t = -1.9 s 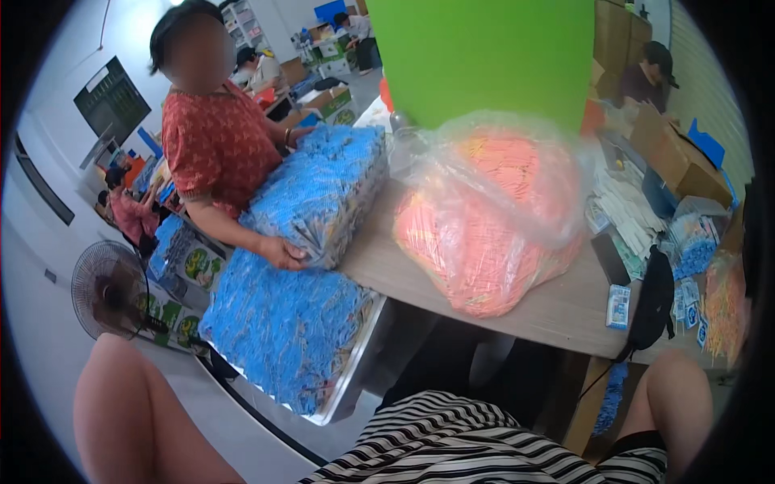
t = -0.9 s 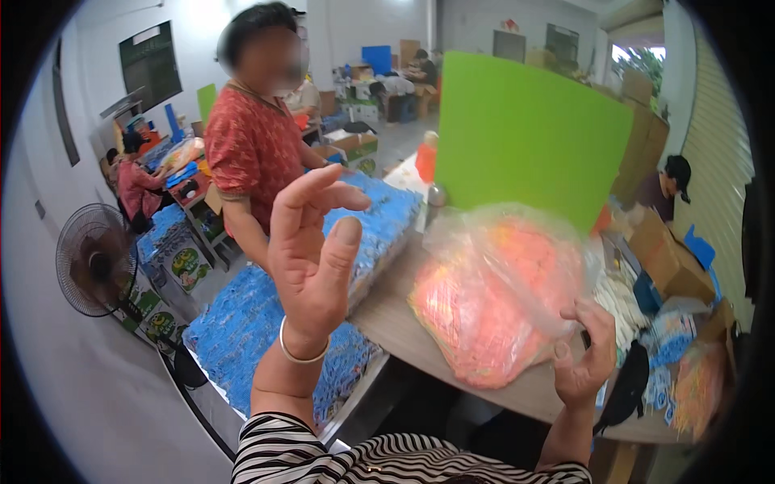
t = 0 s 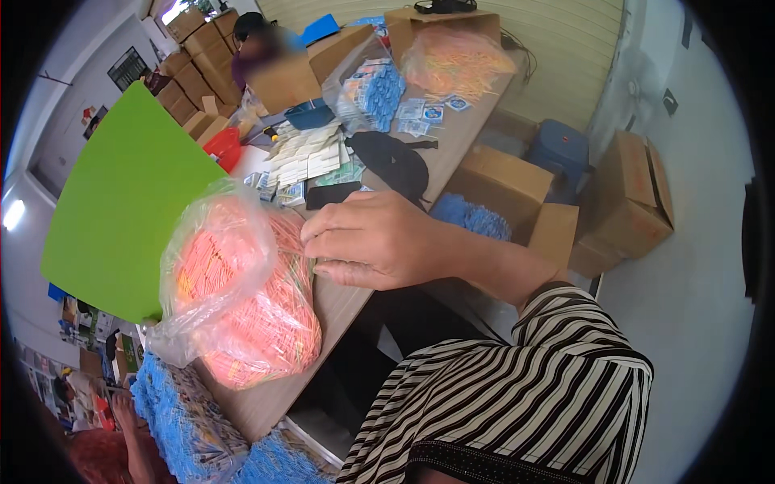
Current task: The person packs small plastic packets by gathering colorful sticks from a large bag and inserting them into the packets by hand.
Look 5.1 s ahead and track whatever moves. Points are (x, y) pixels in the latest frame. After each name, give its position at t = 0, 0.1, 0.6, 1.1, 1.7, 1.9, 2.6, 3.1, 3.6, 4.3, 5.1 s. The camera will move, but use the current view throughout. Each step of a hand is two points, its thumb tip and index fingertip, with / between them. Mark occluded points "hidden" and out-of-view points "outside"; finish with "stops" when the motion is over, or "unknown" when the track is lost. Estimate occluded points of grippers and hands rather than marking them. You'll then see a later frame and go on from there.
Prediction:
large clear bag of pink and yellow sticks: (240, 288) (240, 288) (240, 288) (240, 288) (240, 288) (234, 250) (251, 276) (261, 280) stops
stack of empty blue and white packets: (383, 194) (383, 194) (383, 194) (383, 194) (383, 194) (383, 194) (383, 194) (400, 196) (358, 240) (287, 298) (283, 300)
left hand: (103, 261)/(99, 220) (100, 314)/(92, 281) (143, 460)/(130, 441) (340, 301)/(340, 297) (237, 264)/(230, 249) (235, 292)/(232, 285) (289, 316)/(268, 300) (298, 316)/(275, 302) (360, 253)/(352, 248) (289, 309)/(262, 312) (284, 311)/(253, 312)
right hand: (333, 276)/(317, 256) (334, 263)/(318, 246) (362, 206)/(354, 197) (425, 182)/(422, 178) (391, 188)/(391, 171) (328, 196)/(313, 178) (314, 293)/(303, 283) (400, 199)/(409, 181) (346, 240)/(344, 238) (246, 258)/(233, 249) (227, 236)/(227, 230)

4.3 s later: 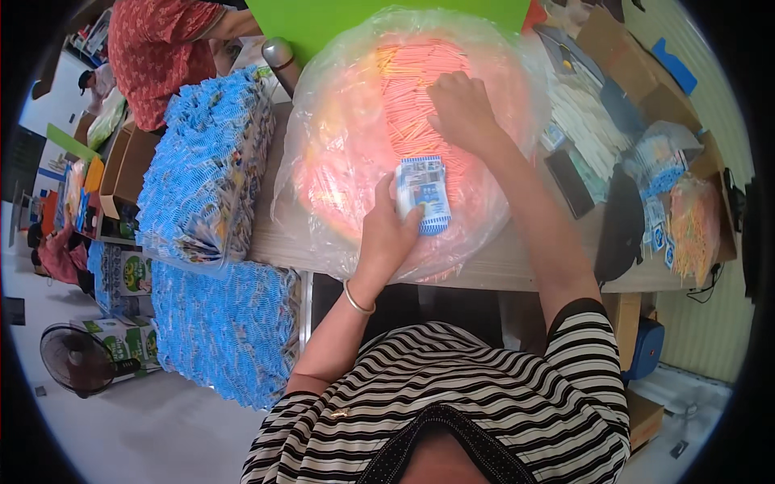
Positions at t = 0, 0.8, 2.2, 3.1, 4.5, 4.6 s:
stack of empty blue and white packets: (424, 194) (425, 199) (421, 216) stops
bunch of pink sticks: (446, 109) (448, 90) (467, 118) hidden (461, 178) (457, 177)
left hand: (420, 211)/(391, 179) (416, 212)/(389, 178) (452, 299)/(448, 299) (458, 144)/(464, 152) (403, 218)/(389, 205) (397, 217)/(388, 203)
right hand: (433, 119)/(432, 96) (438, 77)/(443, 73) (464, 91)/(452, 105) (434, 156)/(438, 143) (443, 179)/(451, 165) (439, 181)/(446, 165)

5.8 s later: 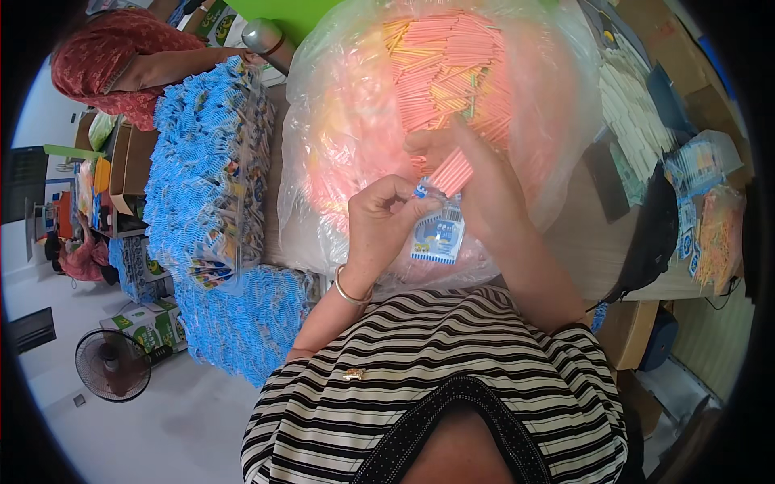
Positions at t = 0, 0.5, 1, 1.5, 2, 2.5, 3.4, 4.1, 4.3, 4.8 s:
small blue and white packet: (425, 200) (428, 184) (421, 188) (402, 173) (400, 169) (397, 170) stops
bunch of pink sticks: (452, 172) (451, 175) (424, 199) (400, 184) (397, 181) (394, 181) stops
bunch of pink sticks: hidden hidden hidden (473, 48) (474, 44) (496, 70) (485, 154) (517, 146) (485, 173) (490, 184)
left hand: (433, 202)/(428, 197) (427, 187)/(434, 171) (416, 180)/(418, 164) (400, 169)/(392, 159) (403, 172)/(386, 150) (433, 158)/(420, 134) (412, 224)/(413, 192) (428, 197)/(430, 190) (436, 200)/(436, 193) (437, 203)/(432, 200)
right hand: (459, 117)/(415, 142) (420, 174)/(411, 155) (456, 184)/(455, 164) (460, 65)/(462, 48) (466, 47)/(473, 42) (486, 50)/(469, 58) (456, 140)/(440, 130) (481, 142)/(467, 141) (454, 176)/(452, 174) (463, 185)/(460, 184)

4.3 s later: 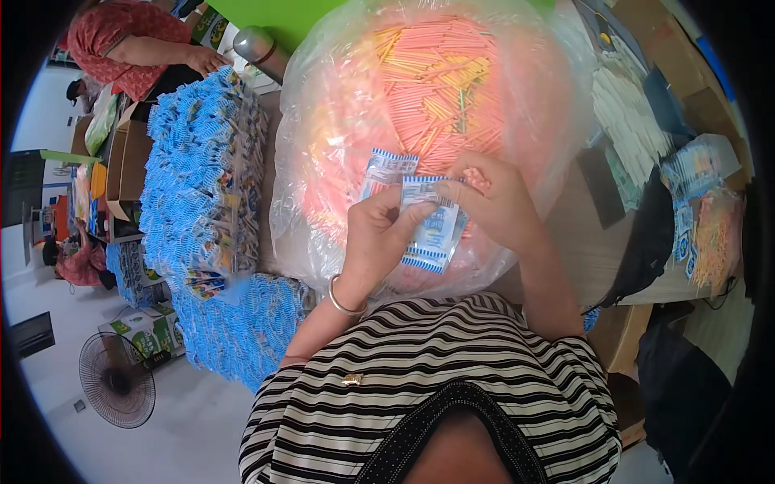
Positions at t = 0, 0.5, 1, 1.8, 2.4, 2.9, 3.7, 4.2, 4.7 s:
small blue and white packet: (427, 214) (433, 218) (434, 211) (419, 193) (405, 192) (398, 189) (399, 187) (380, 197) (380, 197)
bunch of pink sticks: (477, 180) (481, 191) (473, 168) (438, 185) (406, 205) (401, 201) (398, 198) (370, 198) (370, 198)
bunch of pink sticks: hidden hidden hidden hidden hidden (468, 42) (494, 52) (447, 153) (479, 136)
left hand: (429, 207)/(429, 200) (430, 210)/(425, 207) (438, 209)/(425, 208) (426, 194)/(430, 168) (409, 198)/(394, 177) (403, 190)/(387, 177) (397, 186)/(376, 154) (398, 143)/(446, 135) (447, 162)/(445, 139)
right hand: (446, 184)/(445, 182) (455, 193)/(452, 192) (467, 128)/(417, 148) (452, 194)/(451, 157) (472, 59)/(473, 42) (467, 48)/(464, 38) (481, 40)/(469, 46) (427, 128)/(425, 136) (477, 97)/(455, 143)

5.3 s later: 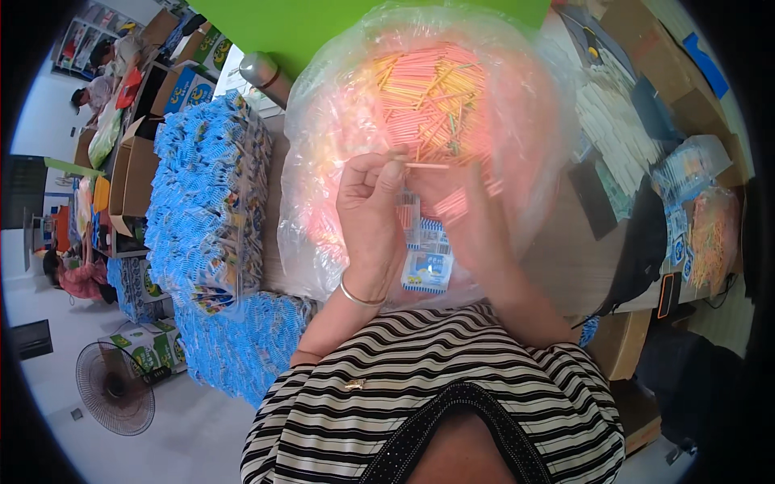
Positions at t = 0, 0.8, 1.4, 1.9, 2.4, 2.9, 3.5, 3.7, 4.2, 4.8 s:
small blue and white packet: hidden (427, 252) (423, 245) (431, 242) (442, 223) (434, 253) (427, 252) (427, 253) (430, 250) (405, 255)
bunch of pink sticks: (463, 200) (497, 191) (450, 212) (473, 227) (484, 216) (477, 229) (465, 205) (463, 202) (466, 204) (409, 251)
left hand: (399, 165)/(392, 155) (405, 230)/(400, 202) (416, 259)/(395, 241) (414, 241)/(393, 224) (401, 220)/(396, 217) (424, 239)/(421, 238) (434, 240)/(421, 239) (433, 239)/(418, 238) (433, 233)/(435, 216) (399, 222)/(407, 206)
right hand: (479, 152)/(426, 160) (500, 152)/(483, 159) (426, 222)/(439, 205) (451, 227)/(450, 217) (466, 214)/(467, 201) (451, 232)/(442, 221) (471, 159)/(424, 171) (473, 157)/(428, 169) (433, 193)/(411, 191) (443, 213)/(444, 195)

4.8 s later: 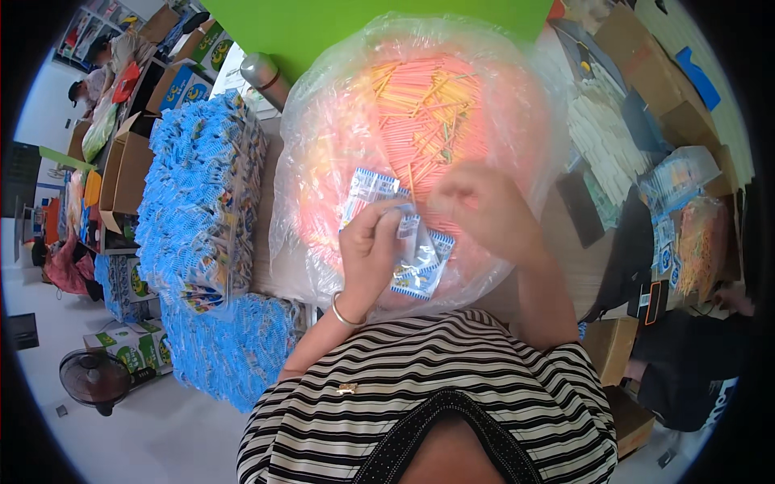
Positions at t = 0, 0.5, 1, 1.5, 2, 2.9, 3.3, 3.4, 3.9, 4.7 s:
small blue and white packet: (409, 240) (404, 235) (403, 240) (403, 240) (397, 230) (389, 216) (388, 220) (386, 222) (384, 212) (388, 206)
bunch of yellow sticks: hidden (457, 95) (460, 88) (429, 150) (430, 156) (506, 163) (456, 204) (431, 215) (401, 209) (468, 215)
left hand: (398, 217)/(406, 202) (387, 208)/(388, 195) (390, 211)/(387, 190) (415, 170)/(411, 141) (437, 186)/(425, 171) (399, 257)/(408, 238) (379, 247)/(379, 225) (374, 240)/(367, 215) (369, 229)/(360, 207) (412, 242)/(400, 222)
right hand: (442, 208)/(443, 191) (452, 96)/(463, 84) (460, 81)/(465, 77) (420, 157)/(418, 169) (423, 158)/(438, 161) (485, 148)/(472, 152) (428, 206)/(435, 204) (411, 221)/(424, 213) (379, 227)/(401, 217) (453, 215)/(461, 213)

